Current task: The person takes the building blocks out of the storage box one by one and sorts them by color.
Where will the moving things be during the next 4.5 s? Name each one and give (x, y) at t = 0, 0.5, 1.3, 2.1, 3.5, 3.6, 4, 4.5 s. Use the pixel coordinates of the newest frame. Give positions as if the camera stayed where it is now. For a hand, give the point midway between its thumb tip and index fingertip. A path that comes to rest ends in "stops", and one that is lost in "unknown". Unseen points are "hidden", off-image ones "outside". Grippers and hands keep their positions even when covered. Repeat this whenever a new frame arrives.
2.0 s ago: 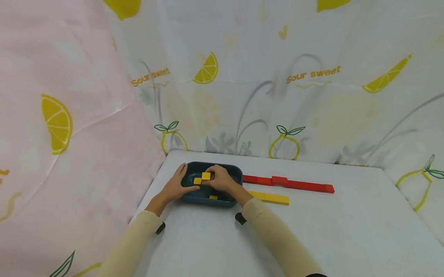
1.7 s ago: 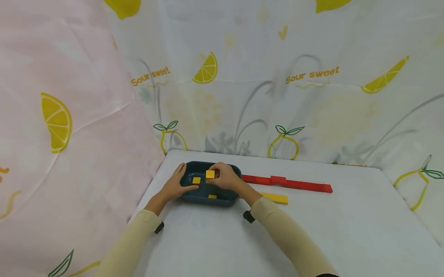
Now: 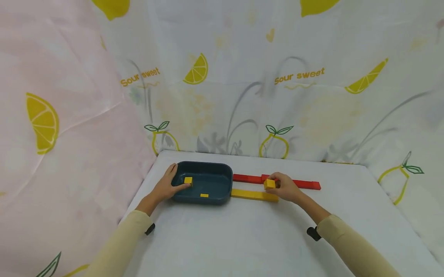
yellow cube block: (270, 184) (283, 190) (288, 193) (286, 197) stops
right hand: (263, 186) (275, 192) (281, 196) (279, 200) stops

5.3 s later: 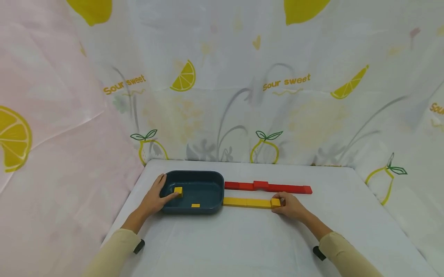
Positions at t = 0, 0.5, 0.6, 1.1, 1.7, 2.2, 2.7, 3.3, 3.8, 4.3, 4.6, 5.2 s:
yellow cube block: (178, 191) (178, 191) (178, 191) (178, 191) (178, 191) (178, 191) (178, 191) (178, 191) (177, 189) (179, 189) (178, 188) (189, 186)
right hand: (269, 206) (269, 206) (269, 206) (268, 206) (265, 191) (199, 191) (173, 188) (171, 190) (172, 192) (174, 193) (173, 191) (183, 190)

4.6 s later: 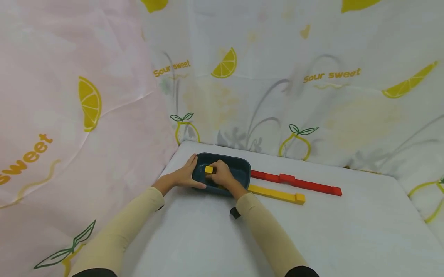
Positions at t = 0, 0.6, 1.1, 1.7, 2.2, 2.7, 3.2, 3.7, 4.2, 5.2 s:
yellow cube block: (209, 170) (220, 169) (240, 173) (278, 180) (298, 184) (314, 188) (315, 194) (313, 198) (310, 199) (309, 198)
right hand: (203, 172) (213, 172) (233, 176) (271, 183) (290, 185) (308, 190) (308, 197) (305, 200) (303, 200) (301, 200)

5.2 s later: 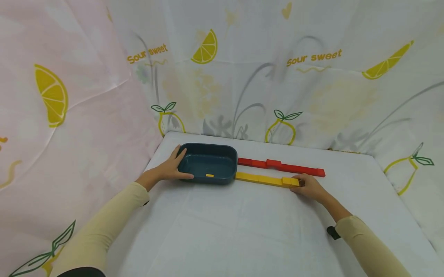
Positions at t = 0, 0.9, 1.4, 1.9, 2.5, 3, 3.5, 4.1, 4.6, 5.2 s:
yellow cube block: (210, 176) (210, 176) (210, 176) (210, 176) (210, 176) (210, 176) (207, 171) (208, 166) (238, 158) hidden
right hand: (287, 185) (288, 184) (289, 184) (275, 163) (207, 171) (205, 174) (202, 173) (203, 168) (234, 160) unknown

